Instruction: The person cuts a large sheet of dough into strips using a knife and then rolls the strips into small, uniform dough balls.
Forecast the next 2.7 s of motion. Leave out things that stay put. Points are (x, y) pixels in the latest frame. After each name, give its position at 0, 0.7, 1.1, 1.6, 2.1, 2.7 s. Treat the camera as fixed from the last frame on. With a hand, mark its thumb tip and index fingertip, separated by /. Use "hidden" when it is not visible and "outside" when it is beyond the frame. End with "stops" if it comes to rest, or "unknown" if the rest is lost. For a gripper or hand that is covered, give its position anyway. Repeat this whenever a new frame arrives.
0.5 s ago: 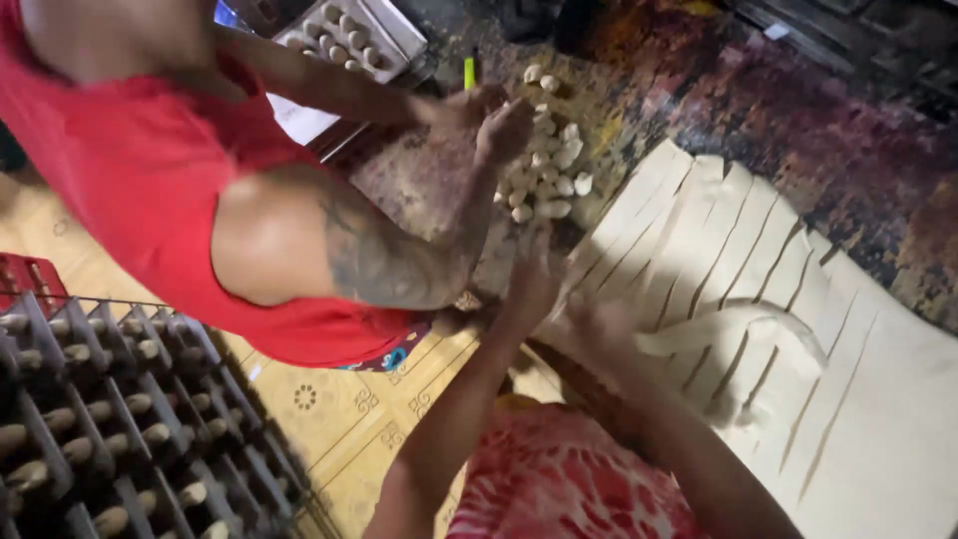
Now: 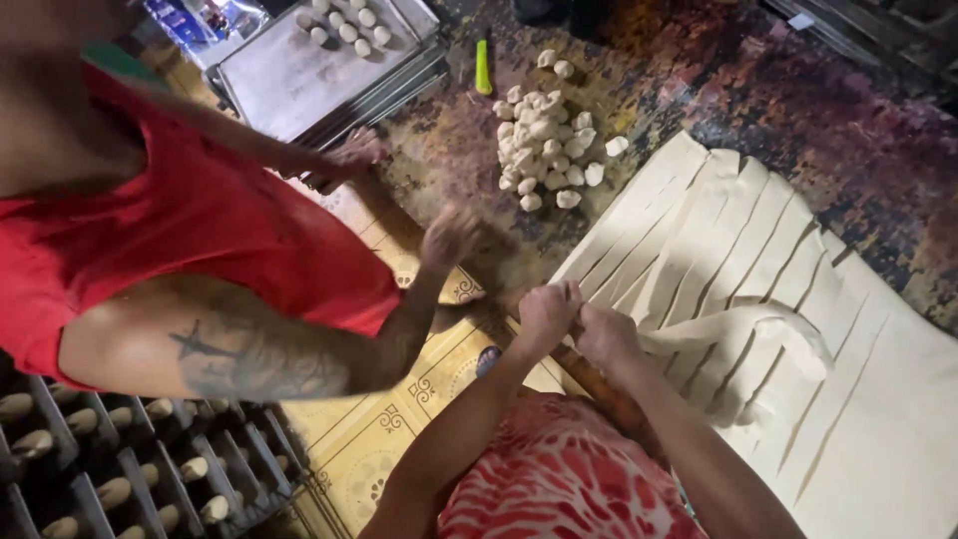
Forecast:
left hand: (579, 284)/(563, 306) (577, 293)/(562, 313) (573, 288)/(556, 244) (577, 290)/(566, 307) (587, 337)/(572, 321) (573, 253)/(545, 222)
right hand: (576, 334)/(584, 326) (578, 338)/(579, 327) (566, 296)/(574, 311) (581, 337)/(580, 332) (568, 341)/(579, 307) (559, 298)/(556, 294)

